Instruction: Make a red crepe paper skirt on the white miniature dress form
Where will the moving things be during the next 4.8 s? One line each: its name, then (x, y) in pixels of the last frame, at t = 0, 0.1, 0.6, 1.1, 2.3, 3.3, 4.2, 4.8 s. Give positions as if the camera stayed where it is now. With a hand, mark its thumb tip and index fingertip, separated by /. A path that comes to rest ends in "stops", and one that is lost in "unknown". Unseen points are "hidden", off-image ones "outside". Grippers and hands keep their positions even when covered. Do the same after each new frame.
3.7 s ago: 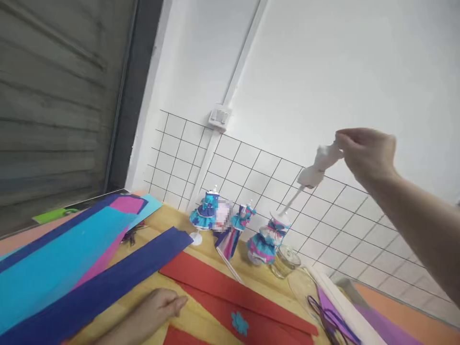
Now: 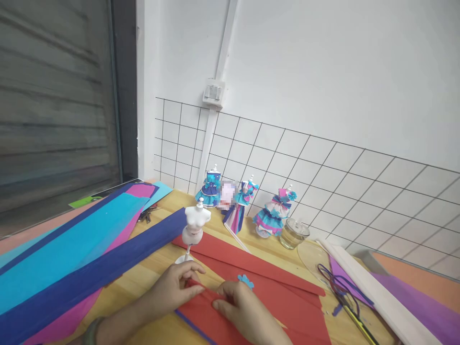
red crepe paper strip with blue edge: (214, 321) (214, 324) (214, 323) (213, 325) (216, 313) (219, 311) (226, 311) (232, 313)
left hand: (201, 286)/(204, 275) (201, 283)/(203, 272) (201, 278)/(204, 262) (202, 277)/(204, 257) (206, 282)/(202, 290) (201, 270)/(199, 282) stops
right hand: (219, 305)/(223, 313) (219, 308)/(225, 315) (215, 301)/(223, 307) (215, 310)/(218, 309) (216, 287)/(218, 293) (223, 295)/(230, 298) (240, 307)/(250, 301) (253, 295)/(271, 309)

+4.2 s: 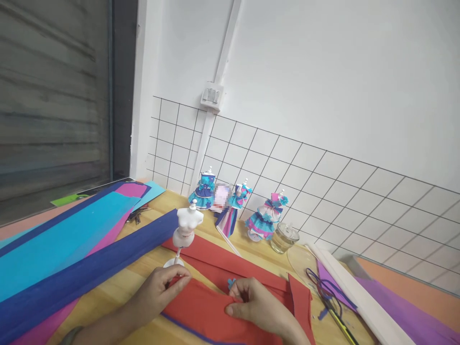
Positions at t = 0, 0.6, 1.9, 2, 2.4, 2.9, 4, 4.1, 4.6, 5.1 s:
white miniature dress form: (185, 232) (185, 232) (185, 232) (185, 232) (185, 232) (185, 232) (202, 240) (202, 240) (207, 249) (194, 237)
red crepe paper strip with blue edge: (214, 316) (221, 318) (198, 327) (197, 327) (192, 324) (195, 328) (285, 311) stops
left hand: (189, 275)/(188, 286) (188, 274)/(186, 285) (187, 305)/(191, 301) (187, 302)/(192, 298) (189, 289)/(184, 296) (184, 256)/(179, 250) (195, 277)/(187, 280) (195, 278)/(188, 280) (197, 286)/(190, 287) (189, 265)/(182, 266)
right hand: (229, 312)/(240, 306) (243, 299)/(259, 313) (207, 314)/(211, 318) (210, 318)/(213, 318) (202, 315)/(204, 317) (207, 321)/(208, 319) (209, 283)/(200, 264) (208, 284)/(201, 261) (212, 282)/(204, 267) (234, 284)/(225, 267)

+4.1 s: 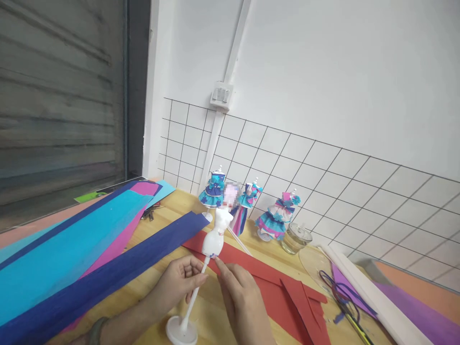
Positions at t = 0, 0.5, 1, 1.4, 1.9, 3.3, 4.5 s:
white miniature dress form: (215, 238) (220, 246) (206, 234) (203, 237) (203, 240) (211, 237) (198, 239)
yellow and black thread snips: (354, 325) (354, 325) (354, 325) (354, 325) hidden (233, 275) (216, 269)
left hand: (209, 274)/(202, 276) (211, 282)/(204, 283) (202, 262)/(195, 262) (204, 265)/(197, 255) (207, 266)/(201, 255) (213, 275)/(207, 282) (212, 277)/(210, 275)
right hand: (222, 281)/(214, 258) (225, 279)/(218, 264) (248, 282)/(239, 265) outside unknown

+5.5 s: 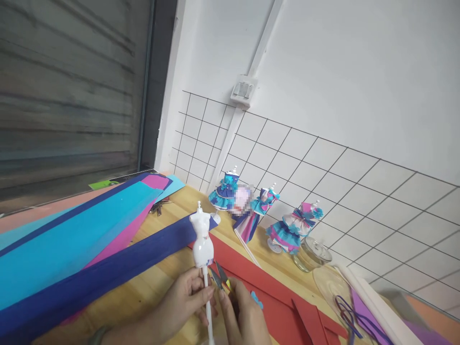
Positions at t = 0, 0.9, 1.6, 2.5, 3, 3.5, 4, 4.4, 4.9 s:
white miniature dress form: (203, 245) (203, 246) (202, 246) (201, 247) (203, 247) (204, 248) (199, 248) (198, 266) (215, 264)
yellow and black thread snips: (223, 279) (222, 279) (219, 280) (218, 280) (218, 279) (224, 276) (216, 281) (222, 277) (242, 290)
left hand: (220, 288)/(218, 285) (222, 294)/(219, 290) (220, 289)/(217, 285) (221, 291)/(218, 285) (221, 291)/(217, 288) (220, 291)/(213, 291) (221, 292)/(216, 285) (219, 292)/(214, 297) (225, 310)/(221, 308)
right hand: (220, 290)/(218, 290) (220, 289)/(218, 289) (216, 292)/(214, 293) (217, 291)/(213, 286) (216, 288)/(212, 288) (222, 285)/(217, 283) (213, 293)/(209, 286) (221, 286)/(214, 292) (223, 284)/(218, 283)

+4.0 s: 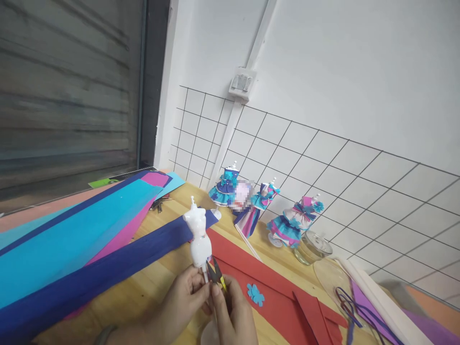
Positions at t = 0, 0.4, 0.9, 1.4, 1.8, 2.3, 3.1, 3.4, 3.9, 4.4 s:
white miniature dress form: (200, 243) (199, 261) (216, 259) (218, 260) (220, 260) (220, 262) (222, 261) (226, 264) (233, 267) (237, 256)
yellow and black thread snips: (217, 275) (223, 271) (243, 283) (244, 285) (246, 285) (246, 285) (245, 288) (248, 286) (252, 286) (256, 274)
left hand: (222, 285)/(217, 278) (220, 286)/(215, 290) (226, 303)/(222, 301) (227, 303)/(223, 307) (225, 304)/(221, 312) (219, 300)/(221, 308) (215, 291)/(215, 301) (211, 286)/(212, 296) (213, 287)/(212, 302) (208, 282)/(207, 294)
right hand: (214, 286)/(210, 280) (221, 279)/(215, 286) (224, 277)/(219, 277) (226, 278)/(217, 292) (227, 278)/(216, 287) (226, 280)/(214, 283) (226, 279)/(216, 282) (225, 279)/(218, 282) (230, 280)/(239, 305) (240, 267)/(250, 290)

